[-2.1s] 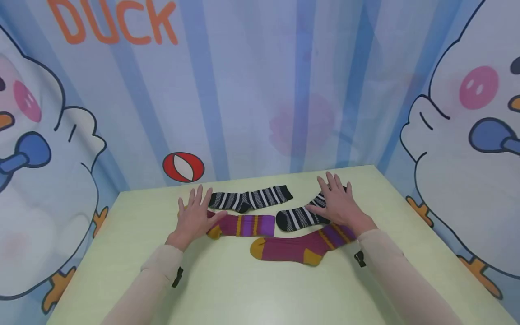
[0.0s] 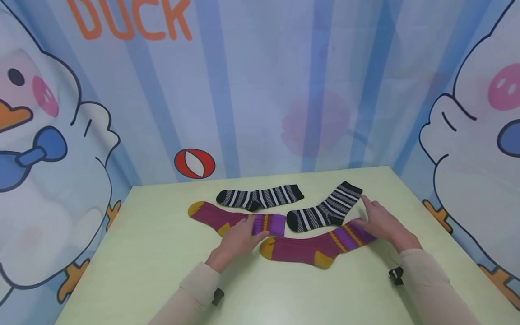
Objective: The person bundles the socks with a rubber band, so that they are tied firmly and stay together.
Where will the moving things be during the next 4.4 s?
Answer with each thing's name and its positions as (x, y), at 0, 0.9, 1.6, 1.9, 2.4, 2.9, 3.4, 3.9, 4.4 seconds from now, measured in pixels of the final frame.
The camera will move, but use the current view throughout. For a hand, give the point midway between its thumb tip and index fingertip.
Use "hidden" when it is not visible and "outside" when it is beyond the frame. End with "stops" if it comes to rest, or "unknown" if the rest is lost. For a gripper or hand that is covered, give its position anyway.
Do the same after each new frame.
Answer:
maroon sock with purple cuff and yellow toe: (318, 247) (318, 247) (318, 247) (318, 247) (318, 248) (317, 249) (317, 248) (313, 249) (303, 253)
left hand: (261, 219) (270, 234) (270, 235) (271, 236) (272, 240) (272, 241) (271, 240) (267, 236) (258, 236)
right hand: (348, 205) (349, 218) (349, 217) (348, 216) (347, 218) (352, 220) (352, 221) (351, 224) (342, 228)

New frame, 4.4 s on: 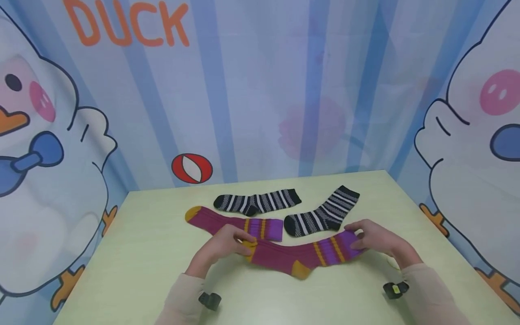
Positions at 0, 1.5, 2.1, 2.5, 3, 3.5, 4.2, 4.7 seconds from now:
maroon sock with purple cuff and yellow toe: (301, 257) (269, 271) (269, 269) stops
left hand: (255, 240) (223, 248) (223, 249) (222, 251) (221, 252) (220, 253) (219, 254) (221, 248)
right hand: (340, 232) (314, 244) (314, 245) (314, 246) (314, 246) (316, 247) (316, 247) (314, 243)

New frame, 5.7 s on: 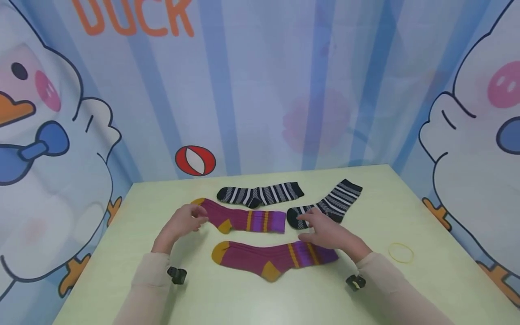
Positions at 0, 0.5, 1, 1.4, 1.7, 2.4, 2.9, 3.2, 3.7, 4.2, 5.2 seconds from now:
maroon sock with purple cuff and yellow toe: (233, 218) (233, 218) (233, 218) (233, 218) (233, 218) (233, 218) (233, 218) (235, 220) (235, 220) (236, 218) (248, 222)
left hand: (212, 213) (208, 207) (203, 201) (205, 202) (207, 201) (206, 202) (206, 205) (206, 205) (206, 206) (204, 207) (213, 201)
right hand: (295, 222) (282, 216) (275, 215) (274, 216) (274, 218) (275, 222) (274, 223) (277, 218) (278, 215) (277, 209) (293, 211)

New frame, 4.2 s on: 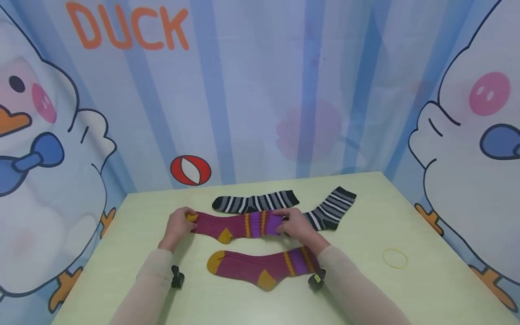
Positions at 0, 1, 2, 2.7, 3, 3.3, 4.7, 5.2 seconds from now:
maroon sock with purple cuff and yellow toe: (232, 227) (244, 230) (266, 242) (268, 260) stops
left hand: (200, 216) (209, 210) (224, 224) (228, 242) (226, 246) (226, 251) (224, 248) (223, 247)
right hand: (273, 217) (288, 218) (317, 225) (318, 238) (317, 240) stops

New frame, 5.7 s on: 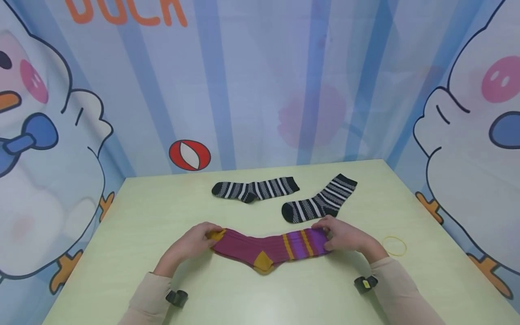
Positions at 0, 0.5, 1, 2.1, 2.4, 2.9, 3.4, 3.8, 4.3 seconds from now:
left hand: (222, 230) (221, 233) (221, 233) (257, 212) (265, 206) (273, 202) (277, 200) (282, 200) (285, 199)
right hand: (314, 232) (312, 231) (309, 230) (320, 201) (329, 192) (340, 181) (343, 175) stops

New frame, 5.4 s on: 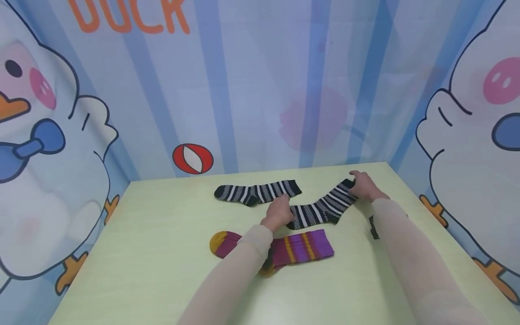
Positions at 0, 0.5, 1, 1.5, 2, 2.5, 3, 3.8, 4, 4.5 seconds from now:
black and white striped sock: (326, 209) (326, 210) (325, 210) (324, 209) (317, 208) (310, 209) (300, 212) (278, 224) (272, 234) (265, 250)
left hand: (289, 206) (289, 205) (289, 212) (290, 213) (285, 203) (278, 199) (265, 200) (235, 211) (230, 216) (228, 227)
right hand: (342, 179) (339, 186) (342, 184) (342, 185) (340, 185) (339, 184) (335, 188) (322, 204) (319, 212) (313, 227)

